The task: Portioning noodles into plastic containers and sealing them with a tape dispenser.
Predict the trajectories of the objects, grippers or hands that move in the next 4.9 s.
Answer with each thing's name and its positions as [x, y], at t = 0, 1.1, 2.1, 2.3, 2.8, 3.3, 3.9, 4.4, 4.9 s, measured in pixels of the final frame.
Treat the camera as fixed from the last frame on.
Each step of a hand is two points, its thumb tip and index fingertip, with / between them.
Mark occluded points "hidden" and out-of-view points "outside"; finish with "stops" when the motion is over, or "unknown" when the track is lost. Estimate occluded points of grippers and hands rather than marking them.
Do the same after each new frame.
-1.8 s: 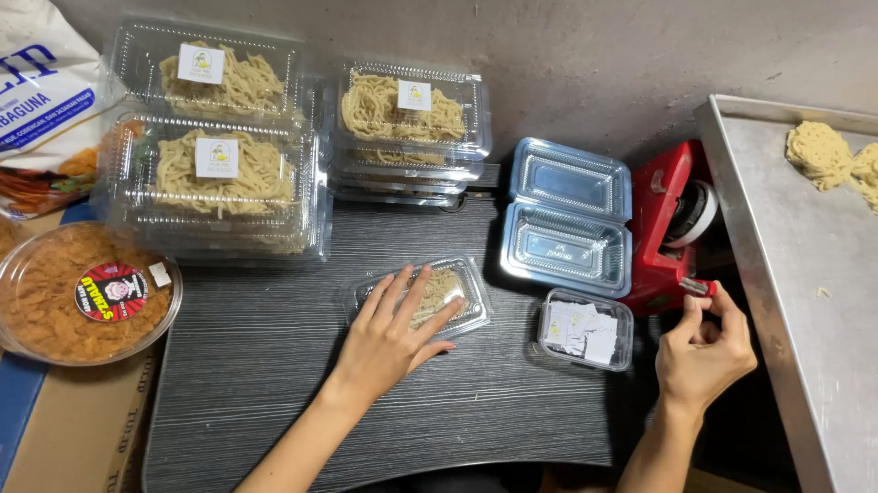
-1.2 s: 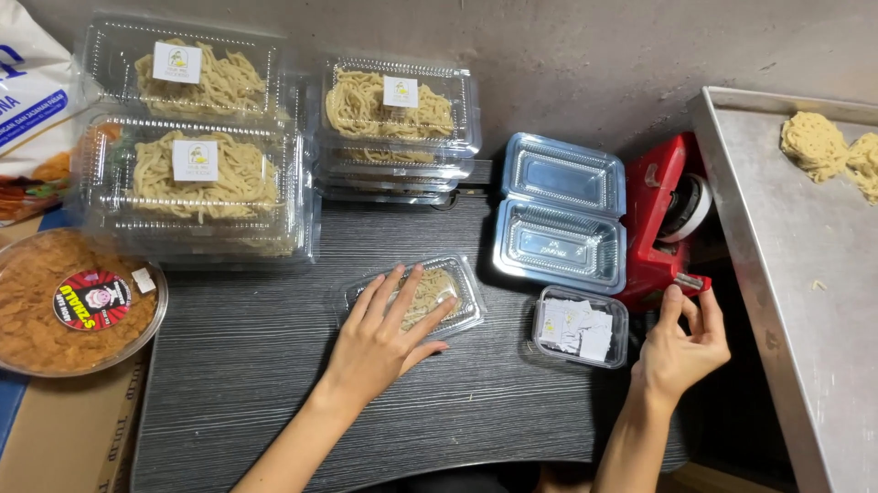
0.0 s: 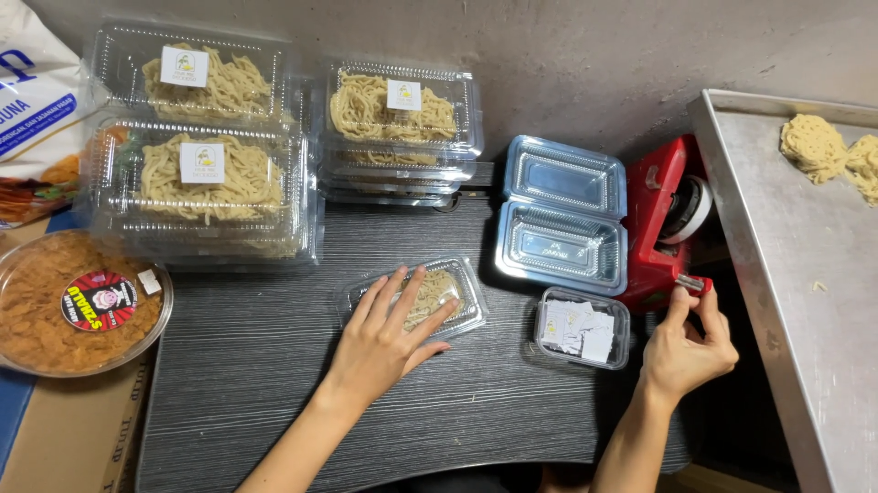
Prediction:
small clear clamshell of noodles: [416, 301] [417, 299] [391, 317] [389, 317] [385, 320] [387, 322] [396, 334] [403, 346] [421, 355]
strip of clear tape: hidden [690, 296] [462, 314] [461, 319] [455, 332] hidden hidden hidden hidden
left hand: [450, 348]/[458, 296] [450, 348]/[460, 295] [421, 370]/[406, 319] [418, 371]/[405, 323] [416, 369]/[403, 328] [414, 369]/[399, 332] [417, 346]/[396, 327] [406, 321]/[408, 294] [416, 346]/[420, 324]
right hand: [688, 292]/[706, 280] [692, 299]/[701, 291] [462, 331]/[459, 296] [462, 337]/[463, 306] [453, 338]/[473, 325] [487, 344]/[480, 361] [445, 366]/[437, 387] [543, 371]/[540, 372] [553, 340]/[569, 355]

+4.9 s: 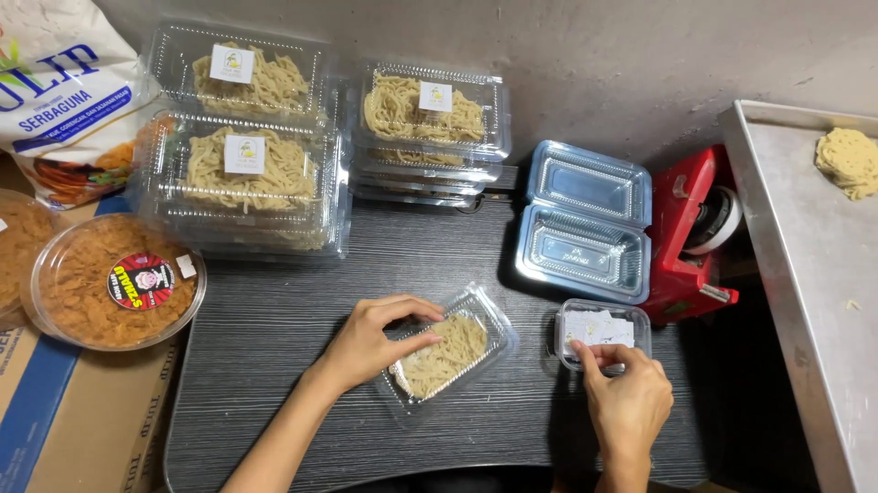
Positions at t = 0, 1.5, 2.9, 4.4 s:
left hand: [440, 342]/[445, 320] [428, 330]/[441, 323] [444, 354]/[442, 331] [458, 369]/[450, 344]
right hand: [574, 344]/[590, 360] [571, 353]/[575, 342] [449, 353]/[447, 337] [460, 350]/[457, 344]

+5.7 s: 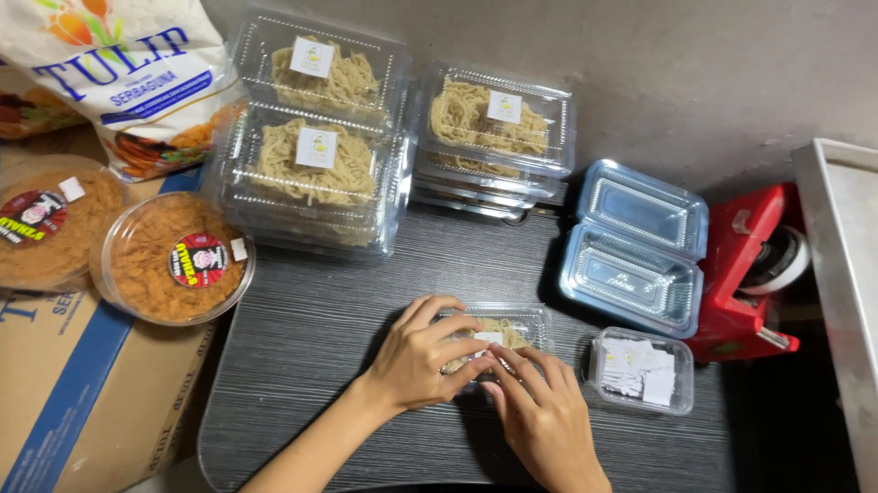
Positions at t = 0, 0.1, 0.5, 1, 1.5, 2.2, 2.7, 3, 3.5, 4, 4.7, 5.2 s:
strip of clear tape: hidden hidden hidden hidden [784, 315] [773, 333] [780, 345] [775, 352] stops
right hand: [487, 382]/[490, 356] [534, 377]/[534, 353] [782, 333]/[787, 335] [780, 320]/[778, 332] [792, 328]/[803, 328] [777, 343]/[796, 351] [784, 350]/[807, 364] [764, 351]/[795, 359] [779, 357]/[766, 355] [774, 355]/[772, 355] [767, 356]/[772, 350] [775, 357]/[771, 355]

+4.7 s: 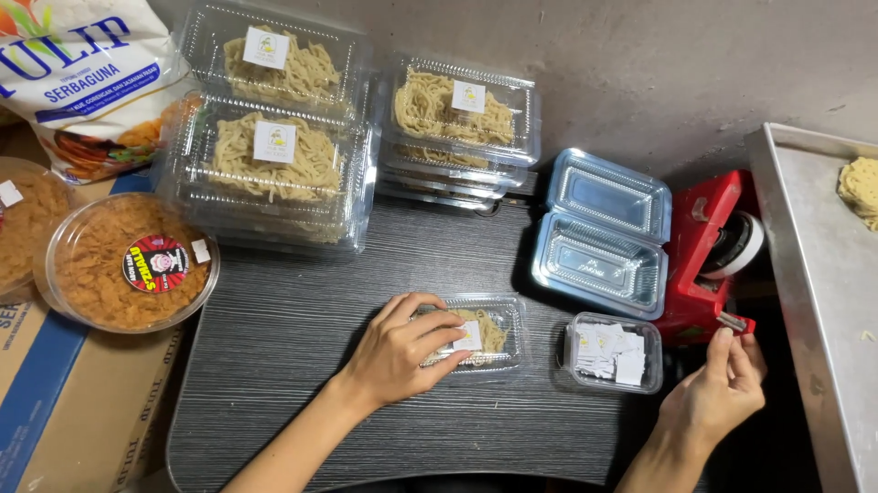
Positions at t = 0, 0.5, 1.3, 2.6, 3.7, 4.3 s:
small white paper label: [465, 336] [466, 336] [465, 335] [468, 336] [442, 320] [440, 328]
strip of clear tape: [731, 330] [730, 331] [735, 330] [728, 336] [459, 312] [450, 320]
left hand: [469, 352]/[464, 334] [469, 353]/[462, 334] [469, 354]/[463, 334] [469, 353]/[463, 336] [434, 318]/[433, 313] [438, 324]/[442, 283]
right hand: [727, 333]/[732, 327] [734, 333]/[730, 332] [730, 330]/[733, 328] [726, 340]/[720, 347] [464, 322]/[465, 308] [456, 332]/[452, 340]

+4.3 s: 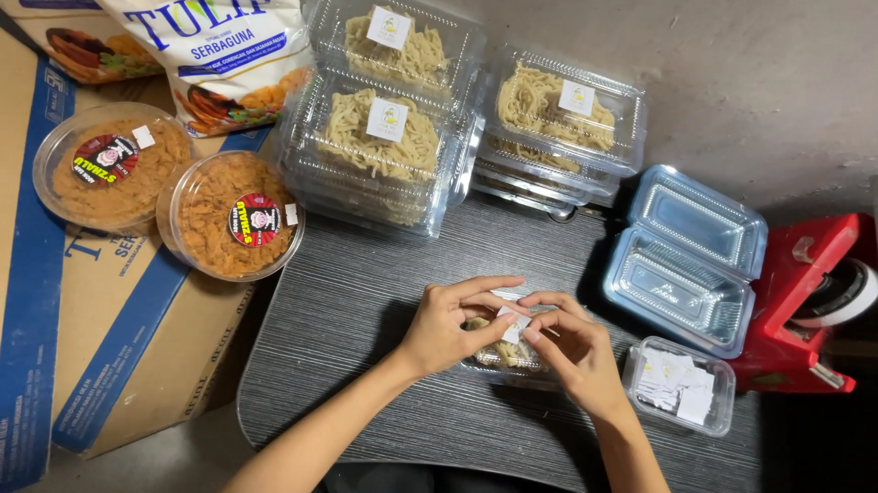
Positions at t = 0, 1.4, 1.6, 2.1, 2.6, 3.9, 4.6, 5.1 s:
small clear clamshell of noodles: [508, 340] [508, 340] [508, 340] [508, 340] [508, 340] [516, 338] [523, 311] [525, 313]
small white paper label: [513, 325] [520, 332] [514, 327] [521, 338] [528, 330] [542, 326] [546, 308] [547, 307]
strip of clear tape: hidden hidden hidden hidden hidden [844, 373] [823, 384] [823, 383]
left hand: [515, 321]/[524, 281] [521, 329]/[530, 303] [518, 324]/[527, 297] [526, 334]/[510, 328] [521, 335]/[528, 331] [528, 337]/[545, 331] [534, 317]/[550, 313] [533, 318]/[546, 304]
right hand: [528, 332]/[521, 339] [521, 339]/[549, 286] [552, 326]/[566, 293] [521, 346]/[540, 296] [800, 380]/[828, 372] [855, 382]/[875, 395] [816, 382]/[848, 381] [815, 380]/[848, 378]

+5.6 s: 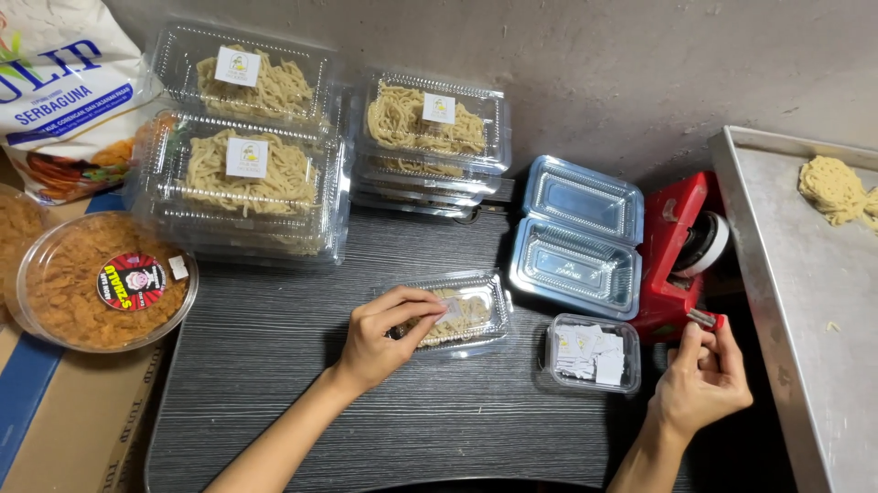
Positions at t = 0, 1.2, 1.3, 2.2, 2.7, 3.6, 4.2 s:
small white paper label: [442, 310] [446, 309] [447, 309] [433, 327] [438, 330] [444, 341] [449, 346]
strip of clear tape: [701, 325] [699, 327] [698, 326] [465, 333] [456, 332] [451, 337] hidden
left hand: [441, 318]/[443, 308] [440, 319]/[444, 308] [440, 319]/[444, 309] [435, 327]/[443, 300] [436, 330]/[444, 300] [443, 340]/[446, 317] [447, 352]/[447, 316]
right hand: [697, 323]/[721, 315] [693, 327]/[718, 322] [692, 329]/[717, 322] [463, 339]/[479, 288] [454, 342]/[468, 288] [452, 347]/[468, 292] [445, 365]/[462, 300]

